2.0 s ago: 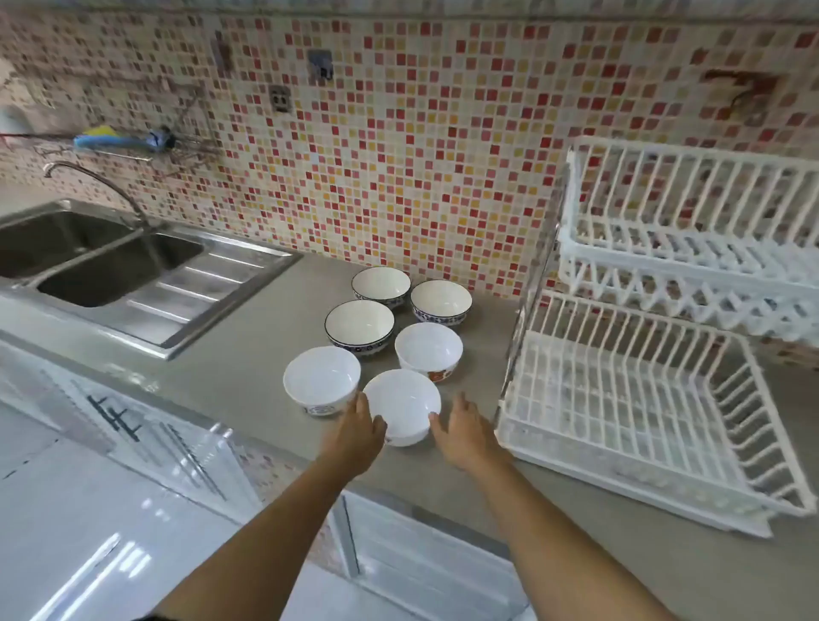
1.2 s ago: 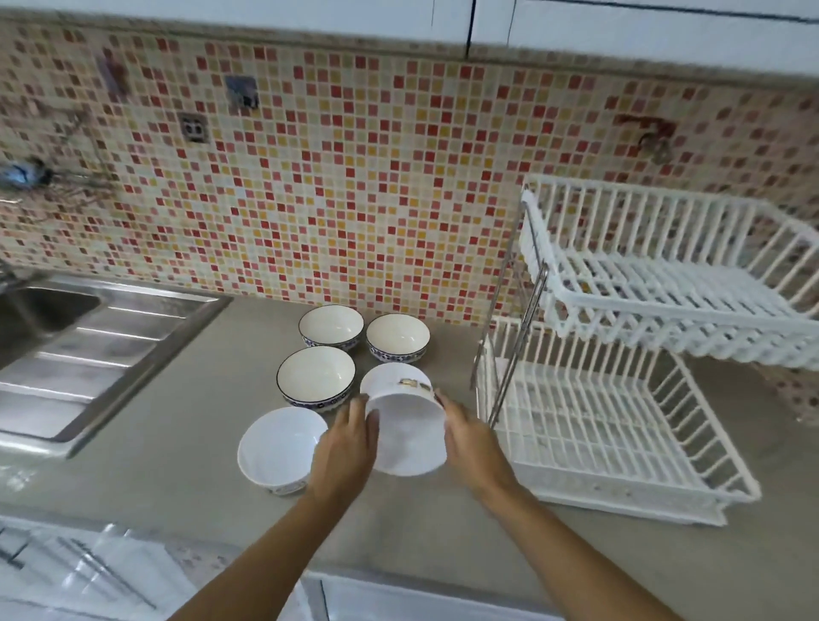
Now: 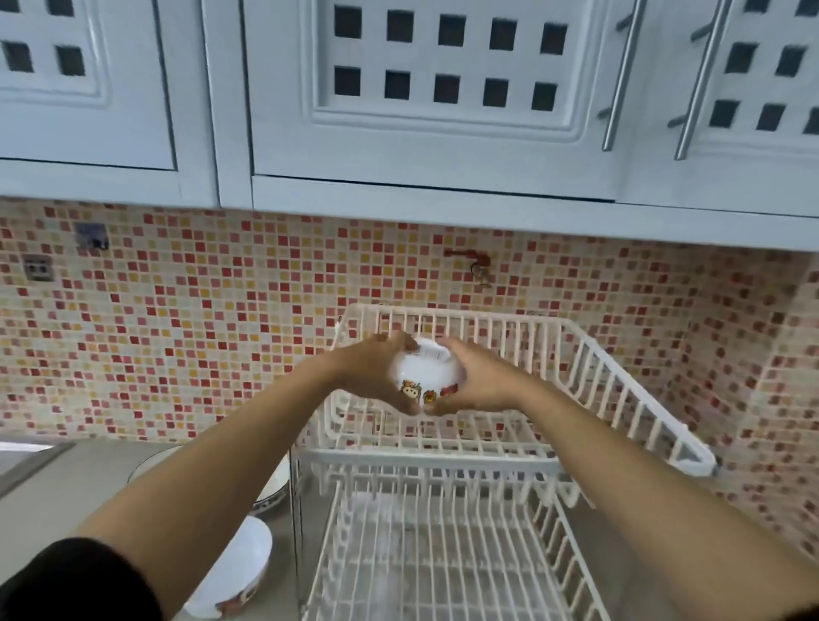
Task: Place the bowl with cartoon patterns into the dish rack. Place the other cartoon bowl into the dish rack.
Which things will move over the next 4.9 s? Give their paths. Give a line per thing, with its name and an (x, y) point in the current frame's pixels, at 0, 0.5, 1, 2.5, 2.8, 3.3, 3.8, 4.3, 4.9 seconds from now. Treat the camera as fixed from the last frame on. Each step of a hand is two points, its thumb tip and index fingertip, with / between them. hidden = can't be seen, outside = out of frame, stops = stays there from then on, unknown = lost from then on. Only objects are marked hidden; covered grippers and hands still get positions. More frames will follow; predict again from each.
white bowl with cartoon bears: (426, 375) (419, 384) (402, 394) (402, 394) (402, 394) (402, 394) (402, 394) (402, 394) hidden
white bowl with green cartoon scene: outside outside outside outside (57, 557) (144, 323) (407, 311) (418, 365) (396, 386)
left hand: (419, 411)/(417, 342) (406, 413)/(405, 348) (333, 347)/(328, 297) outside outside (25, 353)/(48, 316) (408, 346)/(377, 268) (414, 394)/(390, 339) (316, 323)/(299, 282)
right hand: (421, 410)/(434, 337) (437, 407)/(430, 347) (386, 350)/(386, 300) outside/(96, 601) (57, 560)/(83, 512) (171, 371)/(213, 309) (427, 363)/(458, 275) (433, 409)/(435, 331) (350, 355)/(364, 290)

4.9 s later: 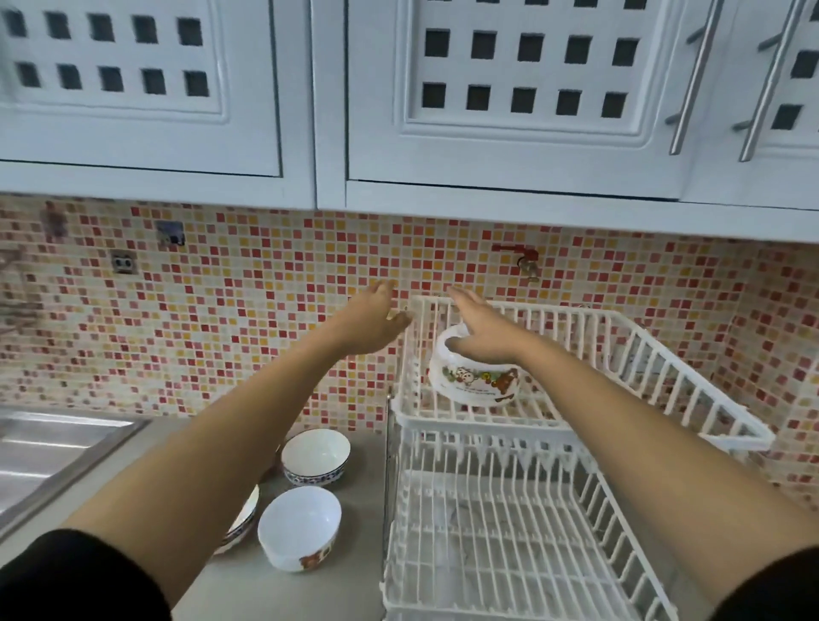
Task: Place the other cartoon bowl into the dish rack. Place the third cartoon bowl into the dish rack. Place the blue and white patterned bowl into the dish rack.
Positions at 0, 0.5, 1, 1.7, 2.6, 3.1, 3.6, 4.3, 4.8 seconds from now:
white cartoon bowl with lettering: (299, 528) (299, 528) (299, 528) (287, 533) (274, 353) (488, 325) (489, 362) (473, 368) (473, 368)
left hand: (405, 311)/(384, 275) (247, 448)/(236, 422) (272, 537)/(254, 526) (261, 521)/(247, 518) (200, 357)/(257, 319) (492, 357)/(460, 279) (491, 418)/(451, 316) (389, 305)/(367, 274) (176, 430)/(165, 402)
right hand: (432, 339)/(440, 282) (281, 425)/(307, 382) (321, 520)/(348, 509) (324, 533)/(328, 498) (263, 399)/(351, 303) (508, 375)/(544, 280) (507, 413)/(514, 325) (448, 341)/(464, 271) (225, 450)/(257, 415)

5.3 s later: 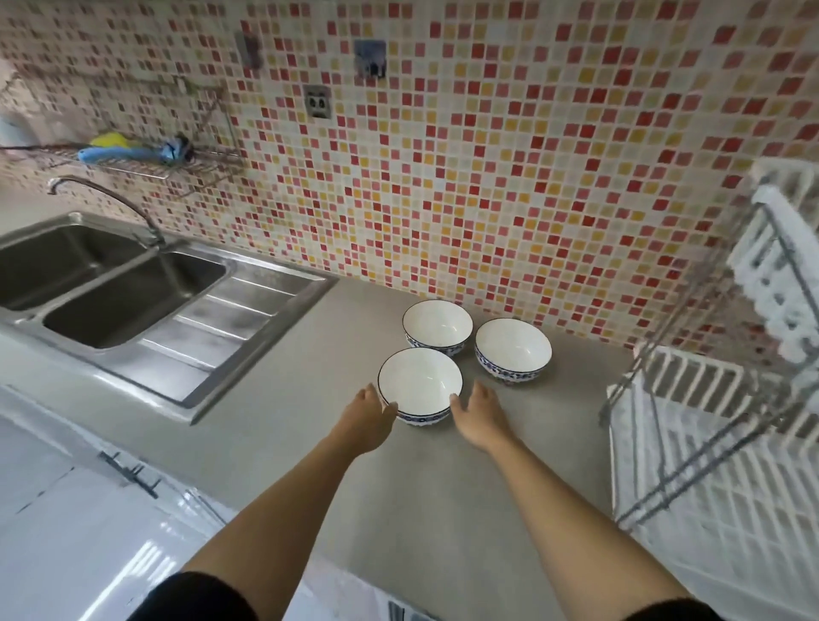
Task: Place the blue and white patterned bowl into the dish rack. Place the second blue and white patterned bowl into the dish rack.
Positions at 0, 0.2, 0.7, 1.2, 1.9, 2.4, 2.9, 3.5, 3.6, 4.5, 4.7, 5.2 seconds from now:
bowl with dark blue patterned band: (420, 385) (420, 383) (421, 388) (445, 363) hidden hidden outside outside outside outside stops
left hand: (394, 402)/(370, 388) (395, 384)/(368, 368) (374, 391)/(372, 373) (386, 338)/(386, 313) unknown
right hand: (453, 394)/(478, 385) (447, 383)/(473, 380) (455, 406)/(447, 396) (505, 365)/(499, 331) unknown

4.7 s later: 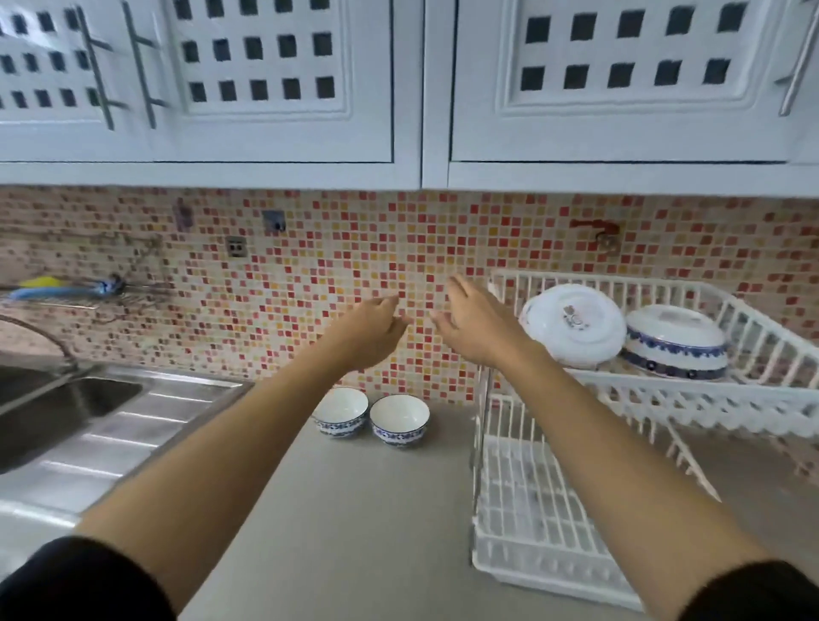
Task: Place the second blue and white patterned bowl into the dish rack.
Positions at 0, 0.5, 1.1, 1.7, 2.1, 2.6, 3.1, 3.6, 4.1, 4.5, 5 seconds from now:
blue and white floral bowl: (399, 420) (399, 420) (399, 420) (388, 399) (354, 395) (359, 291) (671, 220) (734, 282) (679, 319) (660, 333) (657, 335)
left hand: (400, 322)/(388, 302) (333, 433)/(322, 434) (370, 417)/(368, 425) (370, 435)/(361, 429) (321, 407)/(323, 397) (296, 263)/(329, 271) (579, 201)/(597, 241) (772, 292)/(706, 246) (720, 329)/(675, 271) (708, 343)/(668, 300) (693, 295)/(674, 257)
right hand: (426, 311)/(442, 275) (407, 412)/(429, 392) (410, 413)/(430, 416) (420, 432)/(432, 420) (397, 410)/(407, 388) (441, 276)/(433, 292) (798, 238)/(740, 173) (787, 320)/(777, 256) (740, 351)/(728, 298) (733, 363)/(719, 313) (720, 335)/(702, 275)

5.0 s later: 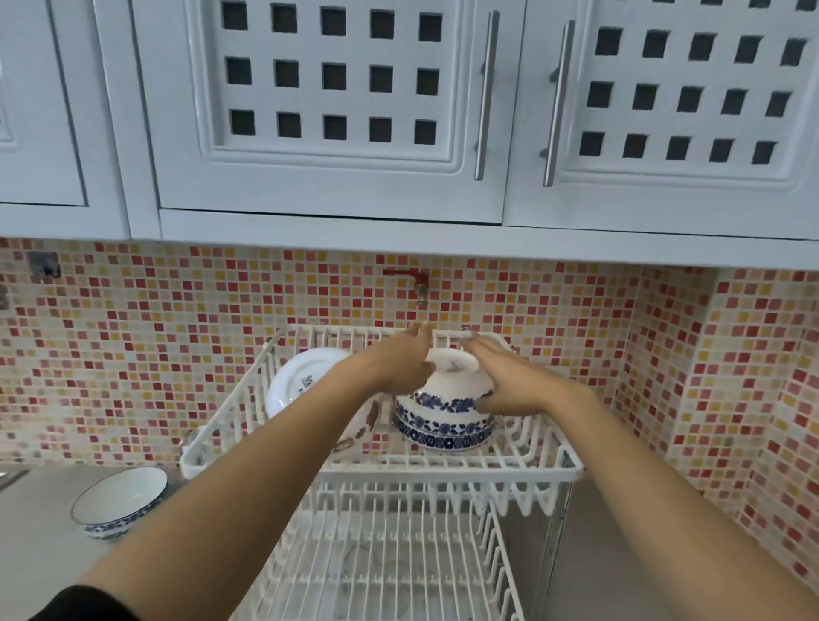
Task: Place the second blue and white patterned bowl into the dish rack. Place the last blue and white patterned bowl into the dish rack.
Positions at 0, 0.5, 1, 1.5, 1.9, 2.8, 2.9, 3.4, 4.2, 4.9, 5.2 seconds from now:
blue and white floral bowl: (120, 502) (120, 502) (120, 502) (120, 502) (123, 497) (7, 519) outside outside (347, 340) (469, 389) (467, 395)
left hand: (430, 361)/(424, 316) (108, 389)/(119, 343) outside (40, 518)/(27, 506) (89, 510)/(66, 516) outside outside outside (325, 344)/(332, 278) (469, 448)/(428, 334) (466, 458)/(429, 344)
right hand: (461, 402)/(452, 335) (95, 409)/(174, 333) (4, 513)/(87, 446) (118, 494)/(167, 463) (147, 491)/(182, 483) (75, 503)/(97, 485) (42, 506)/(70, 482) outside (356, 408)/(408, 296) (479, 454)/(481, 341) (473, 461)/(481, 343)

